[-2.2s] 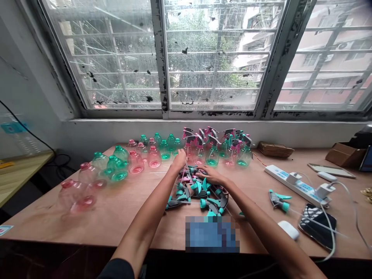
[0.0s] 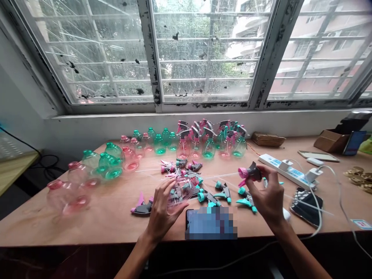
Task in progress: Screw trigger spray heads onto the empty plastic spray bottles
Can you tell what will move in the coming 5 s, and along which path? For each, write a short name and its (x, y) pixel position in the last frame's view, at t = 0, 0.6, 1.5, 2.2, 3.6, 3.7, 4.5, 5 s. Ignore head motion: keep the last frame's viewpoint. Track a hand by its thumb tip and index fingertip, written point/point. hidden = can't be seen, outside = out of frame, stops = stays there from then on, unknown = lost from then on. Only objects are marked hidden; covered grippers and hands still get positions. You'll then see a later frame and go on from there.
clear pink plastic bottle: (182, 191) (187, 197) (200, 203) (204, 204) stops
pink and grey trigger spray head: (251, 174) (260, 189) (231, 208) stops
left hand: (185, 201)/(177, 182) (186, 209)/(185, 191) (200, 213)/(181, 183) (201, 219)/(186, 186) (199, 218)/(186, 186) (200, 218)/(187, 186) (200, 221)/(187, 187) (201, 223)/(187, 185)
right hand: (245, 177)/(254, 168) (255, 192)/(261, 182) (227, 211)/(223, 201) stops

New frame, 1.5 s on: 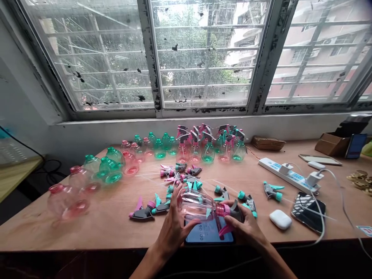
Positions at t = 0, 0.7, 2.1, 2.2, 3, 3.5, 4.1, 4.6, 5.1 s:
left hand: (198, 218)/(178, 187) (199, 224)/(184, 189) (197, 223)/(184, 190) (198, 223)/(185, 190) (198, 226)/(185, 191) (199, 228)/(185, 189) (198, 226)/(186, 190) stops

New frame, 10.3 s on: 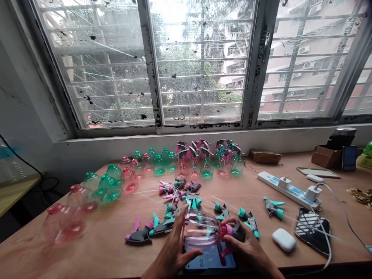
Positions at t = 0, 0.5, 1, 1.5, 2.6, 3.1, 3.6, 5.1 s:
left hand: (198, 251)/(185, 208) (199, 251)/(185, 208) (199, 251)/(184, 207) (199, 252)/(184, 208) (196, 259)/(186, 210) (197, 251)/(186, 209) (195, 245)/(187, 210) (194, 240)/(186, 209)
right hand: (224, 237)/(224, 228) (224, 235)/(224, 226) (224, 234)/(224, 227) (224, 234)/(223, 226) (227, 232)/(225, 225) (227, 231)/(226, 224) (228, 229)/(227, 223) (225, 232)/(225, 226)

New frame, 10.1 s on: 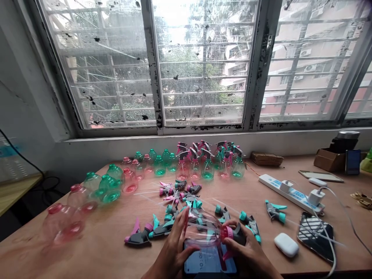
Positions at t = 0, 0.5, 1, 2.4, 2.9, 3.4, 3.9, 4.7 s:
clear pink plastic bottle: (202, 228) (201, 230) (201, 228) (201, 228) (202, 229) (202, 230) (201, 229) (197, 222)
left hand: (196, 246)/(188, 212) (196, 248)/(186, 212) (197, 247)/(186, 209) (195, 244)/(185, 209) (194, 242)/(186, 210) (194, 241)/(186, 209) (195, 242)/(185, 209) (194, 237)/(183, 205)
right hand: (224, 239)/(224, 231) (225, 239)/(225, 231) (224, 240)/(224, 231) (223, 240)/(223, 231) (224, 240)/(223, 231) (223, 240)/(223, 231) (223, 239)/(223, 231) (219, 235)/(219, 223)

